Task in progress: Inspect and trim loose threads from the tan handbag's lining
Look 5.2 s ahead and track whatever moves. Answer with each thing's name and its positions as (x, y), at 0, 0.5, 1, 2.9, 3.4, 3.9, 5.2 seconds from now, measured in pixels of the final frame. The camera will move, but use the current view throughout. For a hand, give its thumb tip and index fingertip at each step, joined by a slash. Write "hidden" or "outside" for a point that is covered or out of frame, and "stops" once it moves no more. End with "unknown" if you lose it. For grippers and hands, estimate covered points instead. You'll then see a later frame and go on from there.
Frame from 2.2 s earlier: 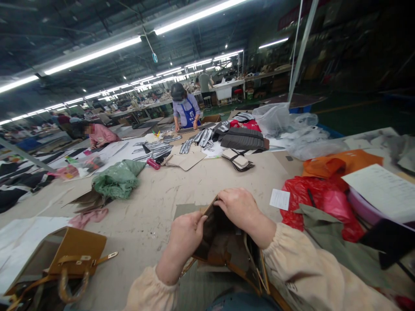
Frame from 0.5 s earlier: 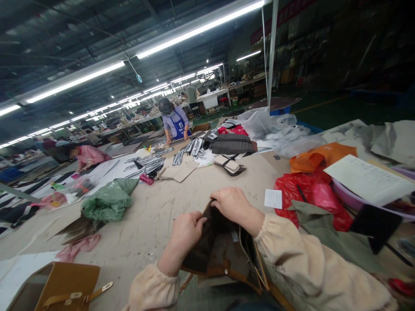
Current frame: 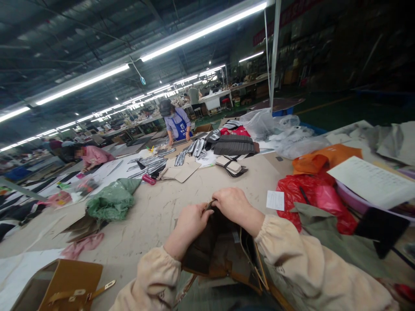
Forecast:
tan handbag with dark lining: (224, 252) (224, 250) (224, 250) (209, 244) (211, 260) (212, 253) (212, 253)
right hand: (214, 202)/(217, 203) (221, 203)/(219, 195) (218, 199)/(221, 199) (229, 199)/(228, 198) (229, 216)/(226, 213) (227, 214)/(224, 212) (219, 219)/(214, 208)

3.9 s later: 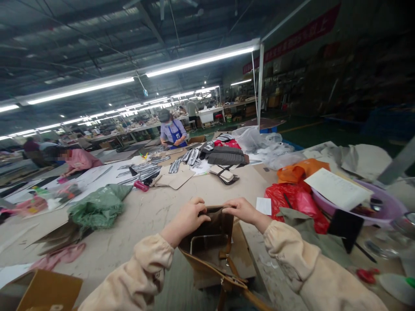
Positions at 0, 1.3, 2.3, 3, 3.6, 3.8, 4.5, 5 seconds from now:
tan handbag with dark lining: (211, 246) (211, 246) (208, 251) (215, 255) (215, 254) stops
left hand: (208, 218)/(206, 216) (201, 208)/(199, 212) (200, 209)/(198, 210) (196, 226)/(200, 210) (199, 217)/(197, 218) (199, 213)/(197, 214) (198, 212)/(197, 214) (194, 233)/(185, 209)
right hand: (223, 211)/(221, 211) (217, 215)/(212, 206) (208, 209)/(213, 213) (223, 214)/(229, 218) (222, 212)/(228, 218) (221, 210)/(228, 218) (214, 215)/(216, 214) (212, 212)/(221, 215)

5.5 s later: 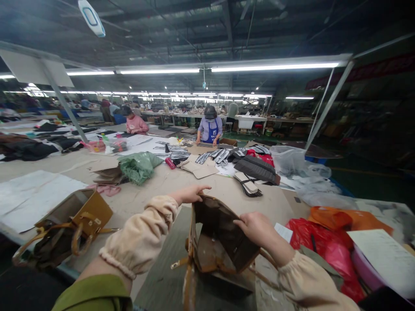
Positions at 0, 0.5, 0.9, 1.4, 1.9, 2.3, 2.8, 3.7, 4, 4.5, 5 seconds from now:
tan handbag with dark lining: (220, 242) (225, 247) (223, 245) (219, 255) (235, 253) (233, 251) (235, 251) (234, 252) (234, 252) (235, 252) (232, 250)
left hand: (200, 201)/(211, 188) (218, 215)/(221, 207) (215, 218)/(213, 196) (198, 221)/(204, 222) (224, 215)/(227, 210) (225, 213)/(228, 211) (225, 210)/(224, 210) (226, 209)/(223, 209) (227, 210)/(224, 211) (224, 209)/(223, 211) (216, 219)/(212, 196)
right hand: (236, 220)/(243, 227) (238, 233)/(245, 231) (231, 214)/(236, 221) (240, 214)/(247, 220) (245, 219)/(250, 226) (245, 220)/(249, 226) (244, 219)/(250, 228) (236, 213)/(239, 220) (237, 212)/(241, 220) (231, 217)/(231, 206) (235, 209)/(238, 215)

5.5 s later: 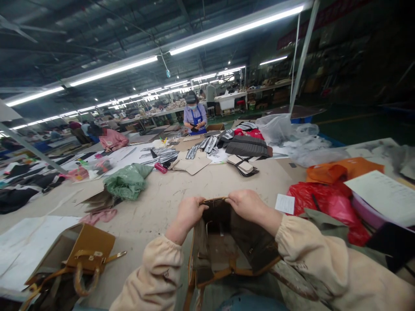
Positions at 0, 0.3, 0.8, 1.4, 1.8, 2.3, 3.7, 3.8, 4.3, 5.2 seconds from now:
right hand: (227, 199)/(233, 203) (224, 207)/(224, 197) (223, 205)/(212, 204) (222, 207)/(210, 203) (220, 204)/(215, 204) (219, 201)/(217, 203) (220, 206)/(214, 206) (220, 205)/(214, 206) (216, 202)/(216, 205) (221, 199)/(218, 199)

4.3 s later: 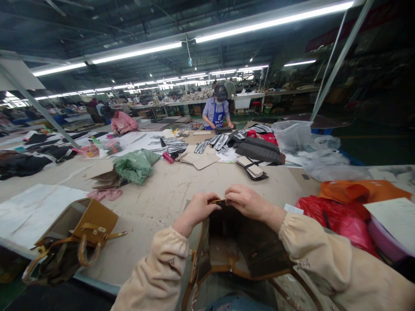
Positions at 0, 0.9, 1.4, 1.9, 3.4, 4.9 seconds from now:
tan handbag with dark lining: (238, 245) (241, 244) (243, 242) (243, 241) (246, 231) (245, 236)
left hand: (219, 208)/(222, 202) (222, 200)/(224, 201) (227, 201)/(229, 200) (226, 200)/(231, 200) (235, 186)/(237, 187) (227, 191)/(229, 193)
right hand: (228, 202)/(228, 205) (232, 199)/(230, 199) (233, 201)/(231, 194) (234, 203)/(231, 197) (240, 187)/(243, 193) (232, 199)/(230, 194)

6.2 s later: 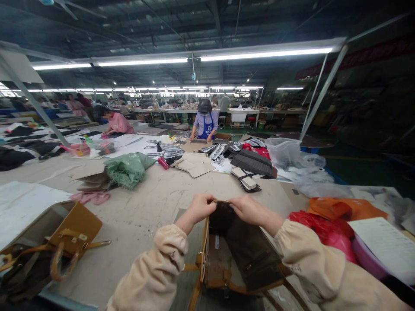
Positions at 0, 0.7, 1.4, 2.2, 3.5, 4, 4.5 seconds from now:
tan handbag with dark lining: (237, 251) (236, 252) (237, 253) (237, 254) (234, 249) (237, 261) (238, 264)
gray-green cloth: hidden hidden hidden (339, 268) (334, 267) (325, 258) (317, 250)
left hand: (214, 205)/(219, 204) (213, 205)/(217, 205) (218, 205)/(220, 207) (218, 204)/(222, 204) (233, 210)/(227, 213) (232, 210)/(229, 214) (234, 214)/(233, 214)
right hand: (231, 206)/(228, 208) (234, 210)/(229, 211) (234, 206)/(232, 210) (250, 219)/(244, 205) (333, 290)/(327, 279) unknown

